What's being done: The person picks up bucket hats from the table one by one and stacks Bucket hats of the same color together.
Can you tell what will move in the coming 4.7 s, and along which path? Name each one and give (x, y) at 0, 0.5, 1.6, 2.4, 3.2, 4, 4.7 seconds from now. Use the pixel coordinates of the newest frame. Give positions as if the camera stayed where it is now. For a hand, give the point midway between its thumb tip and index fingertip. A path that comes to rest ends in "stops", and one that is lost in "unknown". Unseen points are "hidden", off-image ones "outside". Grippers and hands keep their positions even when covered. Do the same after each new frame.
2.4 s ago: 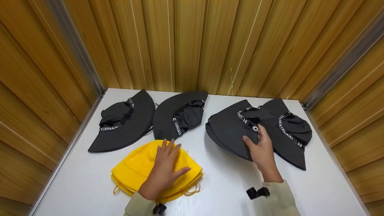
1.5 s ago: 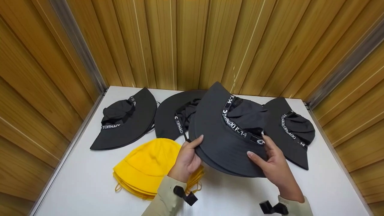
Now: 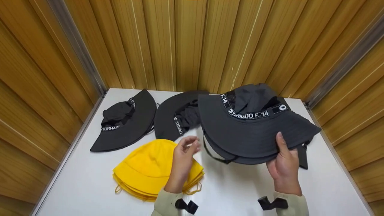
dark gray bucket hats with lettered band: (253, 124) (250, 139) (247, 163) (244, 168) stops
dark gray bucket hat with lettered band: (303, 156) (303, 156) (303, 156) (303, 156) (284, 127) (296, 107) (264, 115)
left hand: (202, 142) (209, 141) (225, 179) (240, 181) unknown
right hand: (284, 131) (284, 138) (289, 166) (296, 149) (300, 151) (313, 127) (289, 135)

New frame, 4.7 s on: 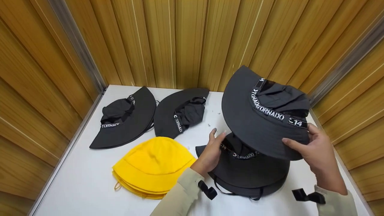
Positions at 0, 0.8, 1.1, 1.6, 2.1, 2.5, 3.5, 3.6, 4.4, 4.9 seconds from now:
dark gray bucket hat with lettered band: (266, 114) (248, 126) (237, 121) (236, 126) (249, 130) (250, 138) (246, 162) stops
left hand: (224, 132) (228, 134) (223, 132) (225, 139) (213, 129) (215, 134) (210, 151) (210, 152) (180, 119) (161, 121)
right hand: (290, 134) (286, 142) (296, 132) (273, 134) (292, 131) (292, 138) (288, 164) (287, 163) (244, 172) (243, 171)

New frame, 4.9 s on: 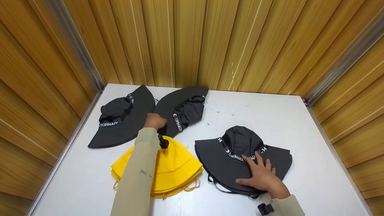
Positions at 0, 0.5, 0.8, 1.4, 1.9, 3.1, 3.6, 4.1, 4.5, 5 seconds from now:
dark gray bucket hat with lettered band and chin cord: (179, 110) (187, 113) (188, 111) (191, 107) (222, 106) (237, 133) (229, 136) (237, 146) (246, 149) (247, 156)
left hand: (161, 120) (170, 122) (177, 118) (183, 108) (206, 120) (187, 127) (194, 127) (199, 133) (206, 136) (209, 142)

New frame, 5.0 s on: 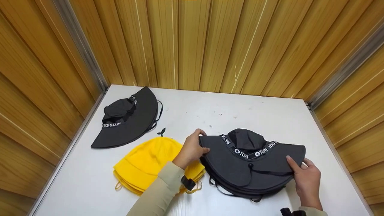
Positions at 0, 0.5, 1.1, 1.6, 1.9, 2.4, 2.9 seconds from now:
left hand: (211, 144) (207, 149) (204, 144) (153, 117) (117, 121) (111, 132) (114, 131)
right hand: (296, 157) (293, 160) (251, 166) (247, 170) (246, 170) unknown

